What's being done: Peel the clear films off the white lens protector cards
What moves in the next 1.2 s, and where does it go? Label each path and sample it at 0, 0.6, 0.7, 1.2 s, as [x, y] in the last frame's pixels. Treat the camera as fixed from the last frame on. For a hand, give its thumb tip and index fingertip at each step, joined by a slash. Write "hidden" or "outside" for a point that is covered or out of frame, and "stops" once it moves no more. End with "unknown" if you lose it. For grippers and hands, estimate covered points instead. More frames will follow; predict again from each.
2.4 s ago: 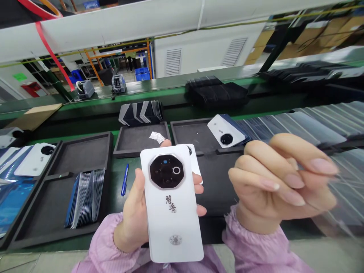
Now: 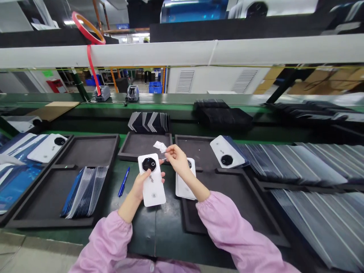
white phone back cover: [152, 180] [147, 175] [146, 174] [160, 163]
clear round lens film: [163, 155] [156, 149] [153, 148] [173, 131]
small white wiping cloth: [160, 146] [158, 145] [157, 145] [179, 159]
left hand: [152, 168]/[159, 161] [145, 162]/[153, 158] [139, 160]/[152, 157] [143, 140]/[168, 139]
right hand: [166, 155]/[168, 153] [159, 141]/[163, 138] [157, 140]/[161, 137] [181, 156]/[186, 163]

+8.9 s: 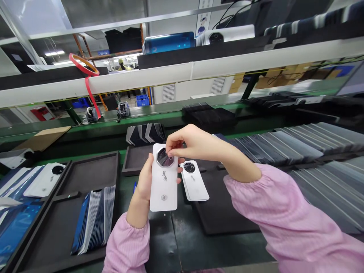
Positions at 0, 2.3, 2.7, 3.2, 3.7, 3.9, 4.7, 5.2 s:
white phone back cover: [164, 177] [147, 171] [128, 161] [104, 129] [105, 93] [107, 92] [105, 88] [106, 89]
clear round lens film: [166, 157] [140, 152] [114, 147] [90, 117] hidden hidden hidden hidden
long red tape strip: [93, 97] [93, 97] [93, 97] [103, 94] [91, 86] [92, 86] [93, 84] [93, 83]
left hand: [153, 153]/[177, 156] [146, 168]/[154, 151] [125, 153]/[96, 146] [100, 121]/[103, 116] [108, 102]/[112, 97] [110, 101]/[114, 95] [110, 99]/[114, 100] [112, 99]/[115, 99]

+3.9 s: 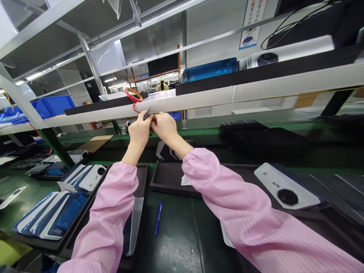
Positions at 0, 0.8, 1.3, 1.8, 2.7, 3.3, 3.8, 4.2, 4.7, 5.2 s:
white phone back cover: [147, 114] [146, 111] [147, 111] [148, 112] [161, 168] [186, 186] [185, 186] [186, 184] [177, 179] [177, 179]
white phone back cover: hidden hidden hidden hidden hidden hidden hidden [166, 175] [157, 170] [154, 171]
clear round lens film: hidden hidden hidden hidden [153, 149] [178, 168] [181, 169] [183, 166] [168, 162] [169, 165]
clear round lens film: hidden hidden hidden hidden hidden hidden hidden [167, 168] [155, 166] [153, 168]
small red tape piece: hidden hidden hidden hidden [162, 153] [182, 175] [181, 177] [184, 172] [170, 167] [170, 170]
left hand: [149, 121]/[153, 116] [149, 120]/[152, 120] [151, 120]/[152, 119] [152, 119]/[153, 119] [164, 156]/[133, 134] [188, 178]/[161, 155] [187, 179]/[165, 155] [186, 179]/[164, 155] [175, 167]/[173, 162] [171, 171]/[169, 163]
right hand: [155, 121]/[152, 123] [155, 121]/[154, 122] [154, 121]/[154, 123] [156, 116]/[158, 118] [163, 152]/[164, 152] [183, 174]/[182, 176] [182, 177]/[185, 180] [193, 166]/[195, 165] [175, 192]/[176, 175] [182, 202]/[176, 177]

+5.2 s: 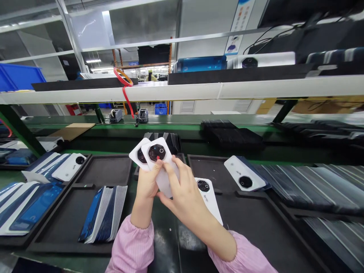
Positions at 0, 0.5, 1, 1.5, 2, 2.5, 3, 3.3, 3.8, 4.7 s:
white phone back cover: [164, 166] [149, 155] [114, 113] [84, 75] hidden hidden hidden hidden hidden hidden
white phone back cover: [142, 158] [146, 165] [127, 165] [126, 167] [170, 183] [211, 212] [218, 208] [216, 206] [217, 205] [216, 211]
clear round lens film: [157, 152] [135, 150] hidden hidden hidden hidden hidden hidden hidden hidden
clear round lens film: [142, 155] [127, 155] [115, 155] [112, 157] [172, 162] [223, 197] [235, 191] [245, 197] stops
small red tape piece: [158, 158] [135, 153] hidden hidden hidden hidden hidden hidden hidden hidden
left hand: [160, 157]/[157, 151] [124, 153]/[137, 148] [107, 157]/[121, 148] [104, 158]/[119, 149] [159, 158]/[183, 169] [223, 195]/[229, 212] [192, 178]/[234, 198] [190, 180]/[228, 188] [192, 180]/[229, 188] [189, 179]/[229, 190]
right hand: [166, 187]/[164, 164] [161, 164]/[145, 148] unknown

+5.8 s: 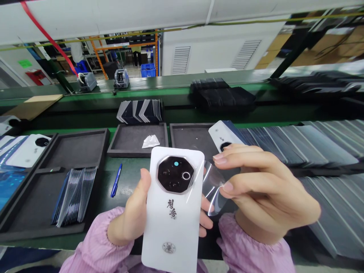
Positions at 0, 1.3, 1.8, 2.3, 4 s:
white phone back cover: [173, 209] [173, 205] [172, 193] [173, 190] [149, 174]
clear round lens film: [213, 189] [213, 190] [229, 126] [232, 167] hidden
left hand: [141, 168]/[195, 175] [148, 167]/[201, 183] [156, 156]/[187, 161] [158, 154]/[189, 161] [128, 148]/[149, 141]
right hand: [224, 174]/[223, 192] [221, 176]/[219, 191] [244, 134]/[252, 129] [240, 152]/[233, 150] [180, 245]/[184, 255]

